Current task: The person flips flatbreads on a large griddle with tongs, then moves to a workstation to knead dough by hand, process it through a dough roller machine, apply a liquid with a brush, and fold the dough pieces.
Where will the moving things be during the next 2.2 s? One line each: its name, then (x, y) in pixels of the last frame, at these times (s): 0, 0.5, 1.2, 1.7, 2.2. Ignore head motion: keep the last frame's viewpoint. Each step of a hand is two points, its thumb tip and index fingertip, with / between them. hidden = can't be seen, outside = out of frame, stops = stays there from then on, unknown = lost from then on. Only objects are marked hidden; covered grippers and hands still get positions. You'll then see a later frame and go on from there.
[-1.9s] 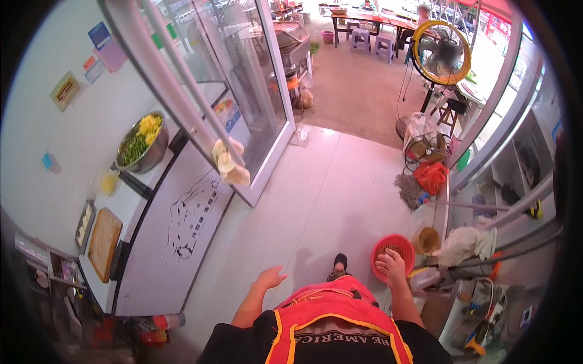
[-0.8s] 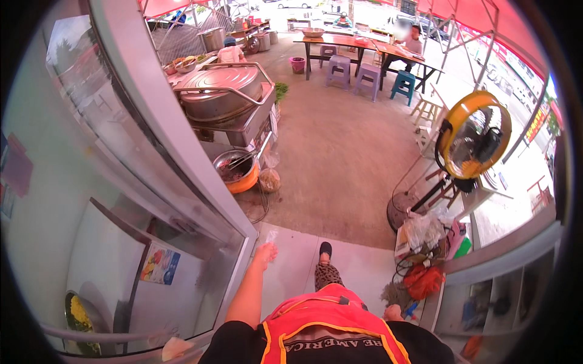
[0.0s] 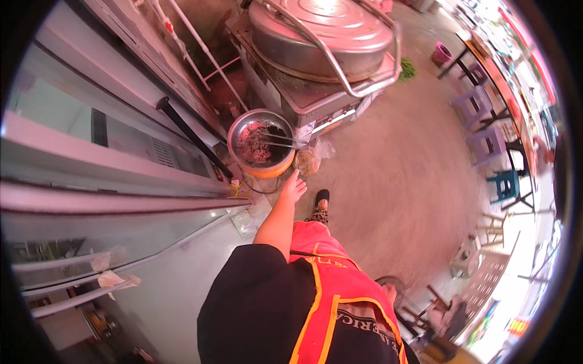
metal tongs: (281, 141) (283, 145) (281, 158) (402, 73) (453, 179)
left hand: (297, 168)/(297, 174) (289, 156)/(292, 168) (274, 173)/(283, 177) (375, 106)/(379, 117) (333, 109)/(318, 94)
right hand: (386, 285)/(387, 281) (431, 209)/(430, 205) (437, 181)/(436, 179) (409, 105)/(399, 100) (425, 191)/(424, 195)

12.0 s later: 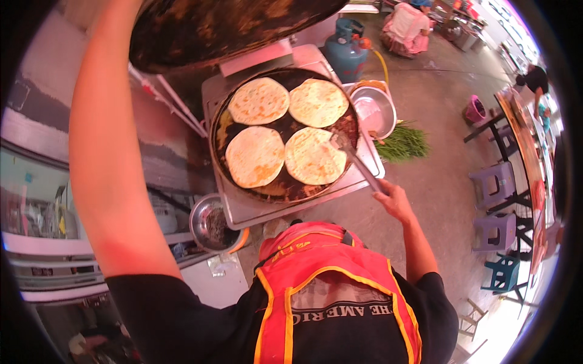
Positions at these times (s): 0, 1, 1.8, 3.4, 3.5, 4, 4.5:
metal tongs: (359, 164) (392, 199) (384, 263) (246, 235) (241, 239) hidden hidden
round metal griddle lid with handle: (232, 25) (263, 110) (273, 111) (273, 111) (273, 111) hidden hidden
right hand: (375, 192)/(376, 179) (384, 226)/(390, 223) (373, 279)/(377, 280) (245, 247)/(257, 237) (241, 245)/(251, 238) (261, 224)/(264, 217) (206, 237)/(211, 233)

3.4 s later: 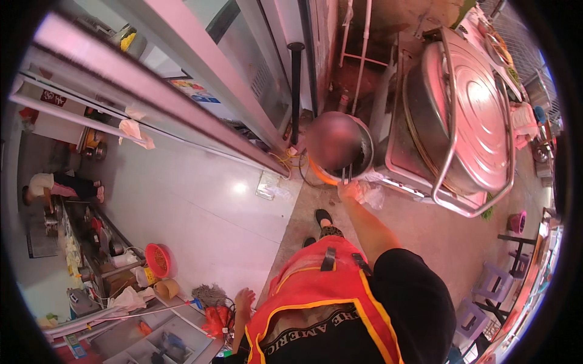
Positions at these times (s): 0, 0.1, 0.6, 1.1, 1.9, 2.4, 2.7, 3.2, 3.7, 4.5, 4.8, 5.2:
left hand: (248, 290)/(250, 289) (253, 294)/(255, 294) (265, 290)/(263, 290) (263, 289)/(269, 289) (207, 278)/(209, 276) (151, 252)/(154, 252) (105, 241)/(111, 240) (98, 251)/(103, 252) (96, 246)/(96, 256) (88, 248)/(88, 257) stops
right hand: (340, 182)/(354, 181) (336, 177)/(349, 179) (348, 173)/(355, 169) (306, 146)/(312, 145) (186, 166)/(190, 168) (141, 179)/(142, 178) (149, 162)/(150, 160) (118, 172)/(120, 170) (97, 197)/(98, 196) (77, 231)/(74, 229) (80, 247)/(79, 247) (82, 249)/(83, 252)

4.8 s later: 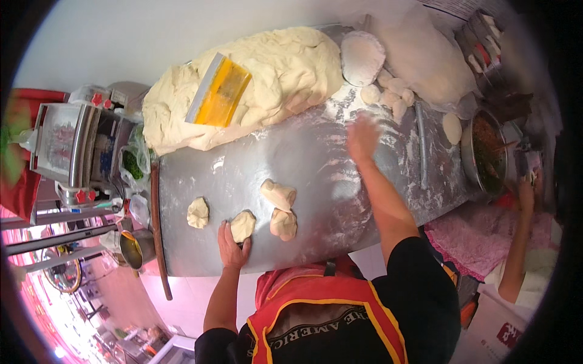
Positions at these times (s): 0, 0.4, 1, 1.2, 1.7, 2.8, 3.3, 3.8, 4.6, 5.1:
oblong dough piece: (241, 226) (244, 225) (243, 227) (243, 226) (244, 226) (243, 225) (244, 227) (243, 225) (312, 190) (312, 184)
wedge-shaped dough piece: (278, 194) (276, 195) (332, 143) (315, 156) (284, 151) (254, 174) stops
small round dough piece: (283, 224) (283, 224) (283, 224) (283, 224) (283, 224) (331, 180) (328, 181) (342, 196) (377, 204) (377, 204)
left hand: (248, 239)/(229, 225) (253, 237)/(233, 222) (254, 233)/(236, 219) (254, 232)/(235, 219) (255, 232)/(236, 218) (254, 232)/(235, 218) (254, 236)/(236, 221) (254, 230)/(236, 218) (313, 203)/(313, 185) (318, 185)/(310, 164)
right hand: (352, 126)/(363, 114) (288, 191)/(292, 170) (341, 149)/(344, 125) (322, 162)/(326, 140) (295, 153)/(299, 133) (344, 174)/(354, 165) (326, 163)/(333, 144) (348, 186)/(353, 175) (326, 169)/(325, 151) (316, 168)/(313, 153)

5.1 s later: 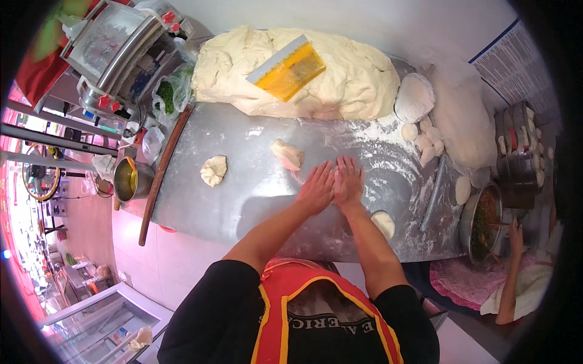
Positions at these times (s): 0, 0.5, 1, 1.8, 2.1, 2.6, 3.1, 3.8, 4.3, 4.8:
round lumpy dough piece: (213, 170) (213, 170) (213, 170) (213, 170) (209, 169) (227, 168) (319, 185) (317, 181) (315, 177) (329, 134)
oblong dough piece: (333, 185) (292, 216) (275, 213) stops
wedge-shaped dough piece: (288, 155) (288, 155) (293, 175) (306, 168) (301, 168) (267, 147) stops
left hand: (335, 188)/(336, 168) (290, 214)/(288, 197) (284, 181)/(283, 165) (303, 155)/(302, 139) (238, 163)/(226, 148) (238, 175)/(227, 161) (319, 182)/(319, 169) (321, 165)/(321, 150) (259, 178)/(261, 172) (248, 194)/(248, 188)
right hand: (340, 173)/(342, 159) (293, 195)/(304, 173) (305, 177)/(299, 161) (312, 156)/(319, 142) (310, 166)/(316, 156) (282, 179)/(284, 162) (334, 179)/(329, 176) (319, 169)/(329, 155) (320, 176)/(327, 163) (327, 140)/(330, 126)

